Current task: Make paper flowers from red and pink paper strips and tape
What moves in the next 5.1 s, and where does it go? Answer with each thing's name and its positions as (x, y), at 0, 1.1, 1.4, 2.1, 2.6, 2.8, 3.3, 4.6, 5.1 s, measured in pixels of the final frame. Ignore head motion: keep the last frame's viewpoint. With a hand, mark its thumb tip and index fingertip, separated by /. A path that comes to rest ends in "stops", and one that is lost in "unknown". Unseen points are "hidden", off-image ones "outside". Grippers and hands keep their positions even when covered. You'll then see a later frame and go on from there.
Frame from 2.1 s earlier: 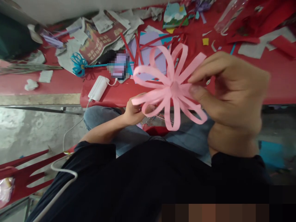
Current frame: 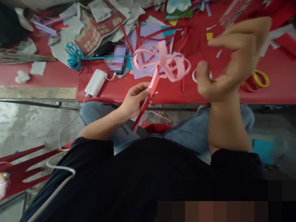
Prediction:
pink paper flower with stem: (159, 67) (135, 57) (130, 63) (154, 42) (142, 43) (134, 39) (111, 42) (94, 32) (93, 26)
red paper strip: (146, 104) (147, 98) (160, 73) (147, 99) (159, 79) (171, 64) (164, 81) stops
left hand: (153, 88)/(153, 88) (145, 79)/(142, 75) (144, 77)/(140, 74) (152, 84)/(148, 81) (145, 78)/(145, 78) (141, 74)/(143, 74) (129, 66)/(133, 63) (131, 69)/(133, 63) (132, 67)/(131, 65)
right hand: (192, 72)/(202, 45) (149, 87)/(150, 89) (154, 73)/(161, 81) (154, 90)/(155, 90) (171, 69)/(171, 73) (171, 64)/(175, 61) (141, 101)/(143, 105) (144, 98)/(146, 100) (142, 97)/(147, 97)

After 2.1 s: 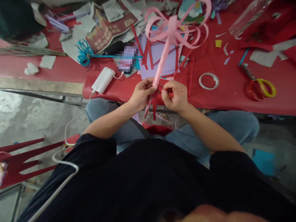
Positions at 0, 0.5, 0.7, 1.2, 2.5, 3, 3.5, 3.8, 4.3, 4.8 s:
pink paper flower with stem: (167, 44) (155, 44) (147, 40) (126, 42) (111, 30) (111, 25) (98, 23) (100, 26) (99, 25) (116, 28)
red paper strip: (157, 99) (170, 81) (182, 67) (176, 82) stops
left hand: (161, 85)/(157, 82) (153, 79)/(154, 79) (151, 75)/(152, 75) (140, 66)/(143, 63) (143, 69)/(144, 63) (143, 67)/(143, 65) (134, 61)/(135, 62) (132, 59)/(134, 59) (136, 61)/(137, 62) (155, 78)/(152, 77)
right hand: (163, 91)/(163, 91) (181, 72)/(180, 75) (181, 67)/(185, 65) (148, 101)/(150, 105) (151, 98)/(152, 101) (150, 98)/(154, 97) (151, 98)/(153, 101) (153, 96)/(152, 101) (153, 96)/(154, 102) (152, 95)/(153, 92)

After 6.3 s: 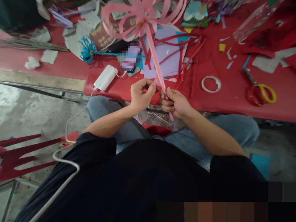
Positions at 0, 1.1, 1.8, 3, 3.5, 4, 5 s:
pink paper flower with stem: (148, 31) (138, 37) (156, 26) (137, 24) (127, 24) (123, 39) (127, 43)
red paper strip: (179, 83) (179, 83) (179, 83) (179, 83) (179, 83) (179, 83) (174, 93)
left hand: (155, 82)/(156, 88) (154, 83)/(154, 89) (155, 84)/(157, 89) (162, 80)/(162, 83) (158, 77)/(158, 80) (158, 76)/(158, 79) (152, 75)/(152, 72)
right hand: (166, 85)/(164, 97) (163, 88)/(160, 95) (166, 85)/(163, 92) (159, 94)/(158, 99) (159, 93)/(154, 99) (160, 93)/(155, 92) (175, 93)/(175, 85)

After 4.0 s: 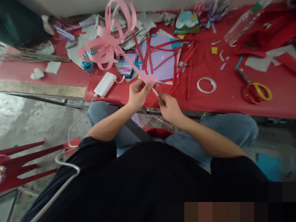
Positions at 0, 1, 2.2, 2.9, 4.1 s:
pink paper flower with stem: (119, 49) (123, 53) (174, 75) (177, 76) (157, 60)
red paper strip: (175, 86) (170, 95) hidden hidden (174, 88)
white tape roll: (206, 85) (206, 85) hidden hidden (178, 85)
left hand: (152, 81)/(153, 83) (148, 80)/(148, 77) (166, 107)/(167, 104) (162, 103)/(169, 100) (160, 95)/(164, 96)
right hand: (157, 97)/(152, 95) (171, 95)/(171, 88) (171, 97)/(173, 97) (171, 96)/(174, 99) (168, 99)/(169, 99)

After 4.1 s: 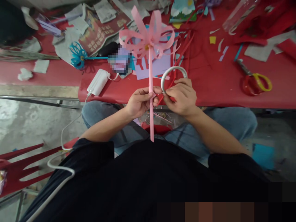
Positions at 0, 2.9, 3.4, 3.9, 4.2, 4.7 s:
pink paper flower with stem: (150, 52) (164, 62) (155, 57) (158, 60) (159, 59) (161, 57)
white tape roll: (174, 80) (201, 81) stops
left hand: (156, 92)/(159, 93) (159, 110)/(167, 107) (157, 106)/(167, 100) stops
right hand: (164, 95)/(165, 96) (171, 97)/(172, 97) (170, 96)/(178, 93) (170, 94)/(167, 91) (173, 90)/(169, 91) (173, 89)/(174, 93)

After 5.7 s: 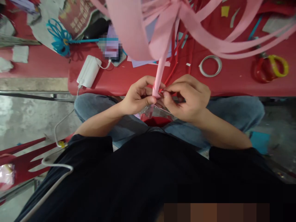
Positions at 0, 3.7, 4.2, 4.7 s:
pink paper flower with stem: (166, 31) (108, 122) (84, 110) (88, 84)
right hand: (165, 93)/(166, 93) (159, 110)/(161, 108) (157, 110)/(153, 105) (160, 106)/(158, 107)

